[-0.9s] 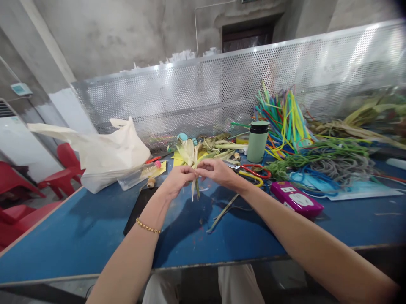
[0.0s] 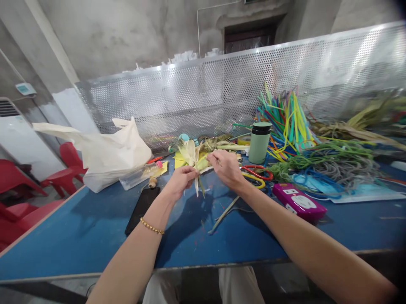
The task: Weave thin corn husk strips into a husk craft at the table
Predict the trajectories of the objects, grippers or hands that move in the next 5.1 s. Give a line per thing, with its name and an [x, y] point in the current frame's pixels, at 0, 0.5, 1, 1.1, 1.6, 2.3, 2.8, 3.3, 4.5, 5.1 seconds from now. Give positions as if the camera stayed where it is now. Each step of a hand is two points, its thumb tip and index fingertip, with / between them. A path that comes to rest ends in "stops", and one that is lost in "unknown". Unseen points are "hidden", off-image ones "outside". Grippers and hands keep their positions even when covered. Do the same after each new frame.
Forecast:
left hand: [202, 173]/[195, 177] [201, 172]/[194, 178] [202, 172]/[192, 179] [201, 172]/[191, 179] [198, 169]/[191, 177] [198, 174]/[190, 179] [197, 175]/[190, 180] [196, 168]/[194, 175] [183, 155]/[186, 158] [199, 166]/[201, 162]
right hand: [206, 159]/[208, 167] [198, 177]/[201, 182] [195, 179]/[199, 184] [194, 179]/[199, 184] [194, 179]/[199, 183] [194, 179]/[200, 183] [194, 179]/[200, 183] [195, 177]/[201, 182] [203, 163]/[205, 167] [201, 165]/[202, 170]

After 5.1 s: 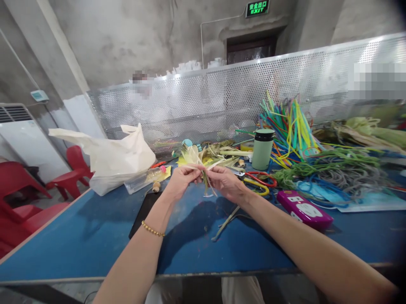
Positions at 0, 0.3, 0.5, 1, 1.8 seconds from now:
left hand: [203, 172]/[204, 169] [207, 171]/[209, 175] [212, 174]/[213, 173] [207, 172]/[209, 170] [205, 174]/[202, 177]

